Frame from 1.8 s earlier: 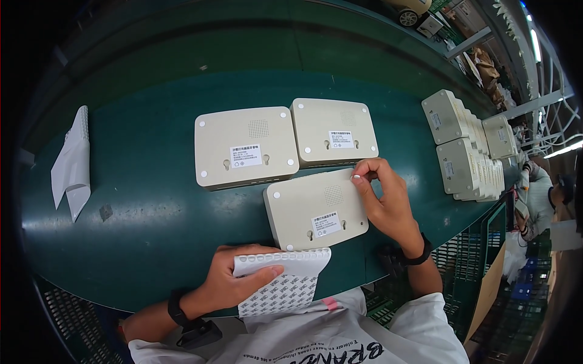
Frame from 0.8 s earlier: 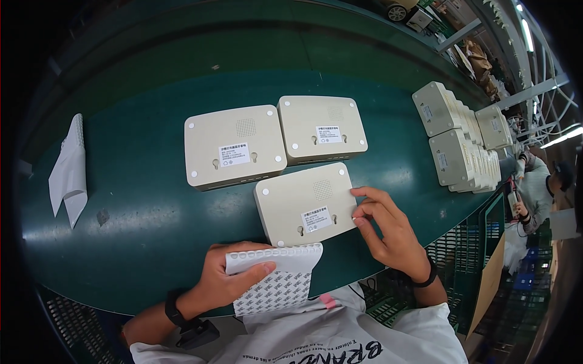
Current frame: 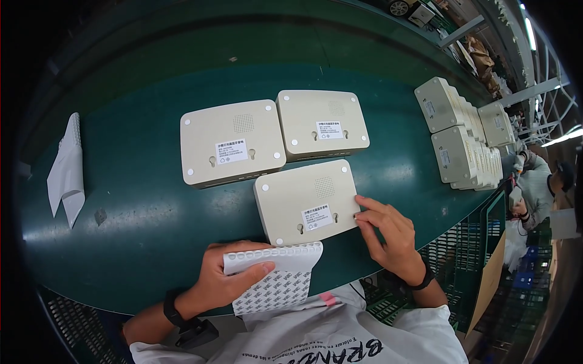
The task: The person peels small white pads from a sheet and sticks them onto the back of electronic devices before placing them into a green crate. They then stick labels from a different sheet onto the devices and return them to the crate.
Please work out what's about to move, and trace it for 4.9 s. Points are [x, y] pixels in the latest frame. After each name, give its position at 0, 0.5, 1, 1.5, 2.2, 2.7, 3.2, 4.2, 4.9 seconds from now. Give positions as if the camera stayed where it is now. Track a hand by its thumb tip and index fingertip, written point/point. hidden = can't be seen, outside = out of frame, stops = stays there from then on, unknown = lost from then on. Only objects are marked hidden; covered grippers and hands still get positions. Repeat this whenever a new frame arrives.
cream speaker device with label: [307, 202] [308, 204] [307, 204] [307, 201] [307, 204] [307, 200] [305, 202] [416, 35] [416, 35]
cream speaker device with label: [232, 142] [232, 142] [232, 142] [232, 142] [232, 142] [232, 142] [232, 142] [180, 30] outside
cream speaker device with label: [323, 123] [323, 123] [323, 123] [323, 123] [323, 123] [323, 123] [323, 123] [323, 123] outside
patterned sheet of adhesive pads: [272, 277] [272, 278] [272, 276] [273, 276] [273, 278] [272, 276] [235, 276] [229, 158] [229, 158]
left hand: [269, 269]/[272, 254] [269, 269]/[272, 254] [270, 268]/[273, 254] [269, 267]/[273, 251] [270, 268]/[274, 253] [270, 267]/[274, 252] [208, 240]/[204, 218] [157, 83]/[175, 52] [207, 15]/[206, 4]
right hand: [361, 221]/[364, 217] [361, 222]/[363, 217] [359, 230]/[359, 216] [362, 225]/[361, 213] [363, 220]/[363, 215] [354, 238]/[355, 197] [330, 238]/[331, 176] [356, 102]/[350, 57] outside

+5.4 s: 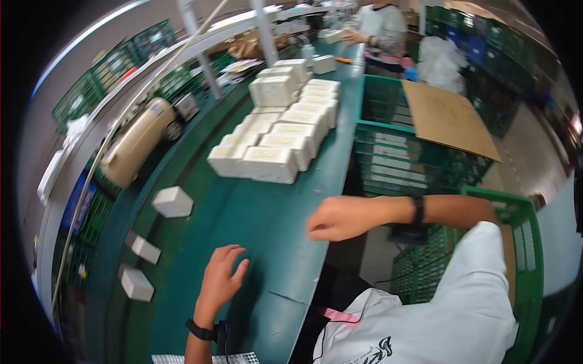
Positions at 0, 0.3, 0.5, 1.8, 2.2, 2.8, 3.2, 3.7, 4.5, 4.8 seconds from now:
cream speaker device: hidden hidden [520, 307] [460, 213] [224, 242] hidden hidden hidden hidden hidden
printed cardboard sheet: [507, 264] [507, 264] [507, 264] [507, 264] [507, 264] [475, 264] [483, 259] [498, 259] [531, 254] [530, 237]
left hand: [243, 263]/[240, 251] [331, 233]/[334, 221] [381, 215]/[386, 205] [432, 217]/[427, 186] [211, 242]/[214, 234] [293, 185]/[293, 172] [397, 185]/[403, 178] [442, 200]/[447, 198] [428, 191]/[433, 188] [436, 189]/[449, 171]
right hand: [315, 238]/[318, 238] [482, 181]/[479, 186] [507, 225]/[507, 229] [492, 198]/[459, 214] [506, 230]/[498, 235] [507, 312]/[500, 322] [494, 315]/[487, 319] [490, 305]/[486, 311] unknown

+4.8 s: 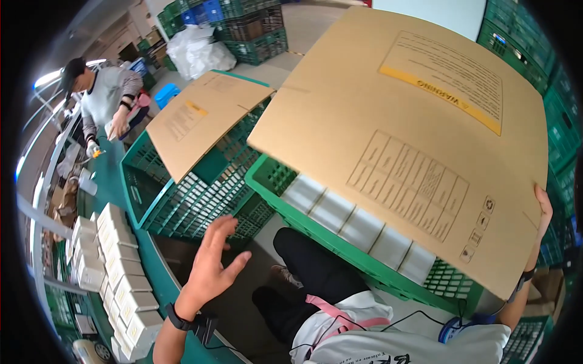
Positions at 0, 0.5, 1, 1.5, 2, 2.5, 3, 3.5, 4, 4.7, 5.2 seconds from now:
printed cardboard sheet: [410, 146] [225, 261] [255, 176] [240, 220] hidden hidden hidden hidden hidden hidden hidden
cream speaker device: [417, 263] [417, 263] [417, 263] [417, 263] [417, 264] [441, 230] [346, 224] outside outside outside outside
cream speaker device: [390, 247] [390, 247] [390, 247] [390, 247] [390, 247] [390, 247] [388, 250] [395, 173] [314, 299] outside outside
left hand: [246, 257]/[237, 227] [277, 220]/[263, 182] [240, 184]/[239, 183] [228, 208]/[228, 205] [249, 167]/[248, 157] [388, 221]/[391, 196] [340, 241]/[322, 210] [353, 306]/[322, 243] unknown
right hand: [536, 186]/[520, 175] [387, 66]/[349, 89] [404, 173]/[398, 181] [429, 239]/[434, 241] [423, 252]/[422, 263] [446, 226]/[440, 234] [398, 246]/[396, 255] [452, 260]/[439, 245] [334, 295]/[301, 253] outside outside

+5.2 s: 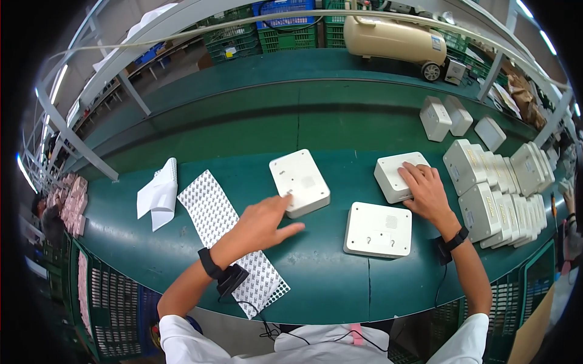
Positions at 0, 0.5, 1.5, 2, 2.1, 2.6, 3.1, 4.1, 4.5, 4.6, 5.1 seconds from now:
cream speaker device: [378, 230] [378, 230] [383, 220] [428, 188] [424, 177] [396, 152] hidden hidden hidden hidden hidden
cream speaker device: [300, 182] [323, 172] [319, 166] [312, 160] [302, 158] [290, 151] hidden hidden hidden hidden hidden
cream speaker device: [403, 176] [405, 171] [375, 166] [375, 161] [371, 160] [347, 152] hidden hidden hidden hidden hidden
cream speaker device: [465, 360] [465, 360] [465, 360] [465, 360] [465, 360] [465, 360] [465, 360] [464, 360] outside stops
left hand: [295, 231]/[287, 195] [322, 195]/[318, 159] [370, 246]/[371, 200] [363, 185]/[364, 147] [345, 183]/[346, 145] [334, 176]/[339, 138] outside outside outside outside outside
right hand: [407, 200]/[403, 172] [404, 190]/[410, 166] [402, 221]/[406, 211] [447, 188]/[452, 187] [443, 176]/[447, 178] [413, 159]/[414, 161] unknown

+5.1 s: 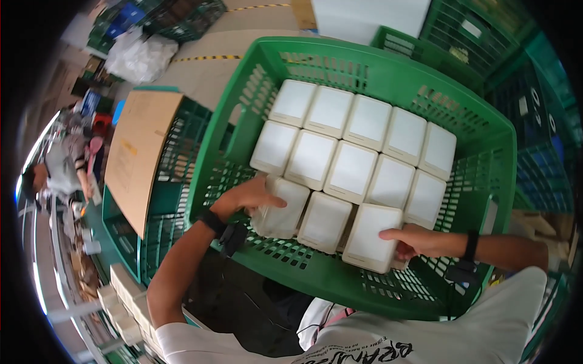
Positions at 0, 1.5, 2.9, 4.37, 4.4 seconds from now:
cream speaker device: [373, 238] outside outside outside outside
cream speaker device: [324, 222] hidden hidden outside outside
cream speaker device: [281, 207] outside hidden outside outside
left hand: [279, 204]/[268, 187] outside outside outside outside
right hand: [380, 237]/[385, 252] outside [210, 316]/[212, 309] outside outside

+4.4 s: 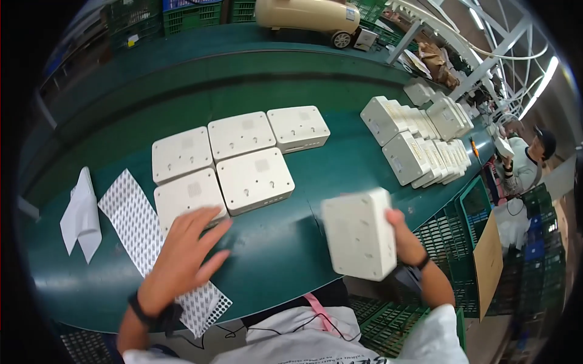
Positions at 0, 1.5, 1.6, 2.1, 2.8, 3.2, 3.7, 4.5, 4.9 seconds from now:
cream speaker device: [359, 234] [332, 187] [328, 180] [313, 165] stops
white label backing sheet: [81, 221] [77, 245] [79, 243] [178, 310] [281, 249] [283, 235] [293, 214] [301, 193] [299, 203]
white printed label sticker: hidden hidden hidden hidden [282, 254] [290, 253] [339, 248] [330, 166] [328, 164]
left hand: [220, 255]/[224, 225] [97, 245]/[85, 251] [98, 245]/[89, 255] [225, 303]/[220, 296] [270, 262]/[267, 249] [271, 253]/[277, 243] [259, 236]/[266, 235] [272, 257]/[275, 251] [266, 263]/[269, 258]
right hand: [390, 215]/[364, 207] [357, 211]/[357, 164] [352, 205]/[353, 164] [361, 234]/[360, 196] [300, 266]/[294, 254] [302, 245]/[301, 234] [347, 237]/[351, 232] [337, 163]/[334, 152] [334, 164]/[334, 146]

